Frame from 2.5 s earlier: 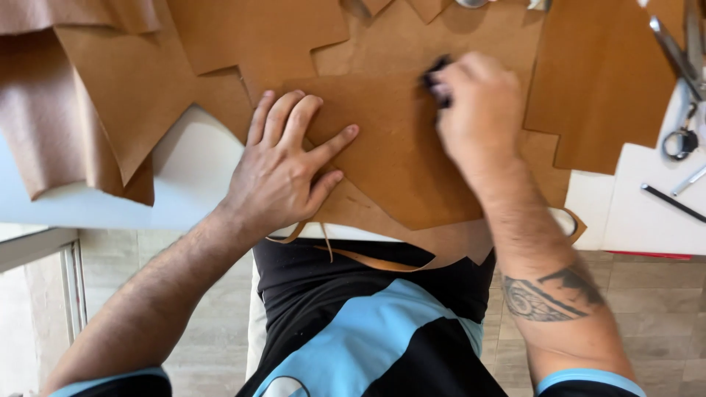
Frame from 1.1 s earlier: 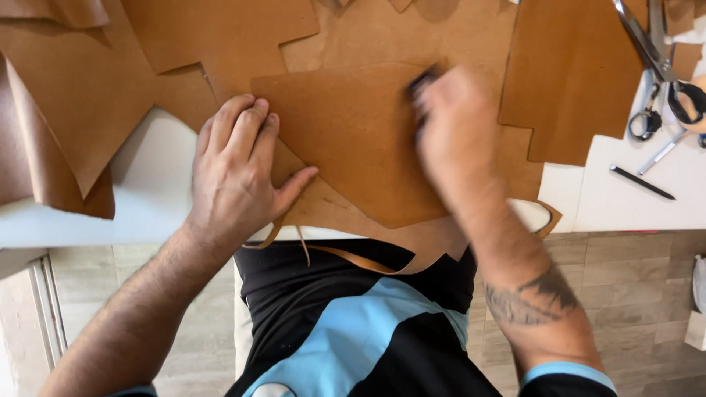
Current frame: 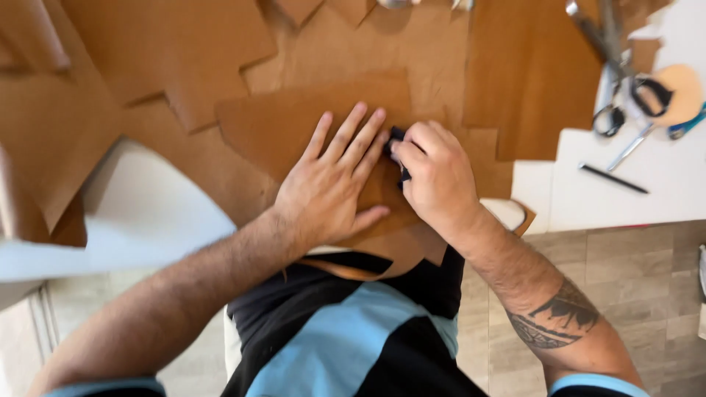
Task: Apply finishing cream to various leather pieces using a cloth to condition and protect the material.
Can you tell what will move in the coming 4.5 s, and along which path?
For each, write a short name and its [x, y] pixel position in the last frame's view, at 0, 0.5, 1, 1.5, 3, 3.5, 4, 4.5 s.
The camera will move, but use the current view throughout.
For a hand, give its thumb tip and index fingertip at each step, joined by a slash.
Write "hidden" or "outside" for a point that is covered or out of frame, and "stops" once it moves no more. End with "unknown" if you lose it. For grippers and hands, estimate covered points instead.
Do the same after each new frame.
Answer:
dark cloth: [398, 149] [417, 124] [436, 157] [408, 196] [389, 123] [280, 140] [357, 287] [413, 298]
tan notched leather panel: [314, 138] [326, 147] [329, 146] [336, 149] [348, 156] [366, 155] [361, 148] [374, 137]
left hand: [389, 211]/[387, 129] [388, 213]/[385, 133] [388, 211]/[383, 132] [385, 207]/[385, 134] [263, 88]/[292, 57] [224, 96]/[277, 43] [303, 132]/[288, 83] [315, 128]/[315, 130]
right hand: [410, 150]/[400, 151] [430, 124]/[427, 132] [458, 171]/[447, 172] [427, 199]/[421, 204] [411, 138]/[393, 124] [295, 145]/[296, 149] [354, 280]/[353, 280] [397, 300]/[401, 290]

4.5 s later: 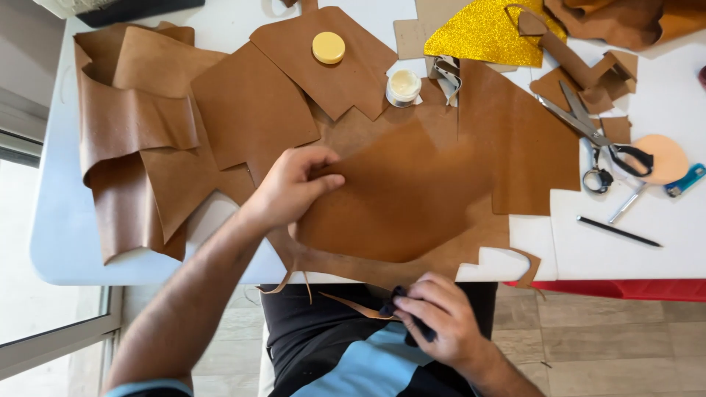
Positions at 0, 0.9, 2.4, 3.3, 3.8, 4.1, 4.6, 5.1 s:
dark cloth: [408, 309] [388, 193] [521, 225] [516, 256] [457, 214] [376, 194] [391, 206] [391, 206]
tan notched leather panel: [392, 193] [374, 198] [372, 202] [518, 140] stops
left hand: [340, 179]/[340, 180] [361, 238]/[345, 180] [353, 175]/[349, 154] [454, 307]/[460, 291] [374, 254]/[368, 188] [344, 193]/[342, 177] [366, 141]/[357, 139] [413, 102]/[404, 35]
right hand: [395, 309]/[399, 301] [385, 199]/[389, 203] [529, 217]/[550, 209] [536, 253]/[540, 244] [455, 212]/[464, 198] [383, 202]/[394, 179] [429, 184]/[444, 156] [474, 198]/[492, 174]

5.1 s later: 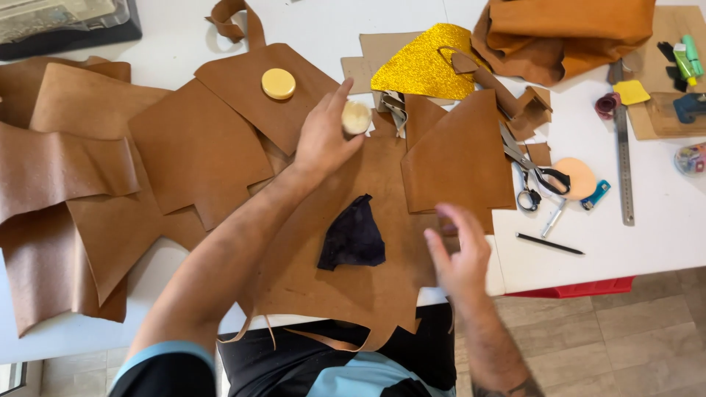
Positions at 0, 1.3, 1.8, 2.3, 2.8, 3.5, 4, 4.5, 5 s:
dark cloth: [353, 237] [353, 237] [353, 237] [353, 237] [353, 237] [353, 237] [353, 237] [418, 202] [429, 210]
tan notched leather panel: [461, 163] [460, 8] [432, 87] stops
tan notched leather panel: [421, 116] [411, 79] hidden hidden hidden hidden hidden hidden hidden
brown notched leather panel: [270, 94] [270, 94] [270, 94] [270, 94] [270, 94] [265, 97] [326, 192] stops
small jar of cream: [354, 118] [335, 185] [323, 184] [260, 192] [264, 194] [243, 186] [202, 186] [269, 196] [316, 226]
yellow jar lid: [278, 84] [278, 84] [278, 84] [278, 84] [280, 94] [438, 132] stops
left hand: [363, 137]/[349, 78] [340, 202]/[316, 149] [335, 197]/[313, 161] [281, 207]/[248, 174] [284, 206]/[251, 172] [264, 197]/[222, 167] [231, 193]/[175, 171] [284, 213]/[258, 182] [325, 252]/[320, 206]
right hand: [427, 228]/[440, 204] [490, 21]/[523, 1] [343, 250]/[365, 190] [335, 160]/[337, 132] [283, 112]/[264, 71] [288, 158]/[286, 126] [280, 286]/[294, 258] [413, 228]/[439, 191] [429, 225]/[434, 217]

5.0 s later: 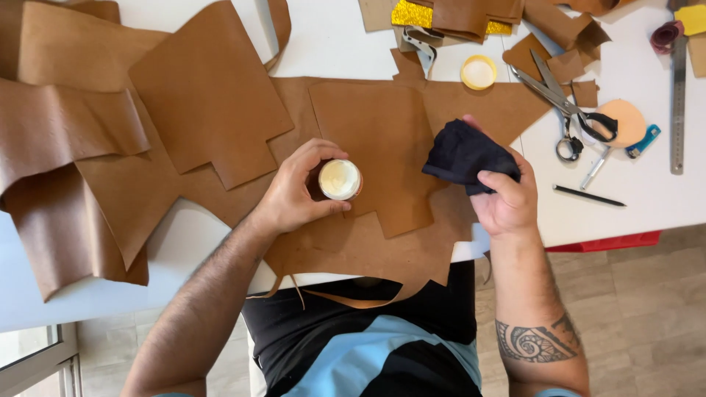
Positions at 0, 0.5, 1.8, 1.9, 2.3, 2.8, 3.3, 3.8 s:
dark cloth: [468, 157] [431, 197] [354, 154] [360, 158] [389, 141] [359, 144] [327, 107] [371, 161]
small jar of cream: [339, 180] [353, 186] [349, 154] [349, 153] [307, 127] [308, 125] [288, 122] [291, 124]
left hand: [352, 207]/[344, 157] [368, 208]/[358, 160] [346, 163]/[346, 126] [347, 161]/[347, 125] [330, 140]/[297, 109] [333, 135]/[299, 110] [310, 128]/[278, 109] [314, 132]/[279, 107]
right hand: [469, 174]/[476, 164] [445, 208]/[455, 187] [368, 156]/[359, 153] [364, 173]/[362, 160] [398, 149]/[388, 134] [386, 159]/[370, 142] [341, 106]/[345, 98] [395, 171]/[381, 164]

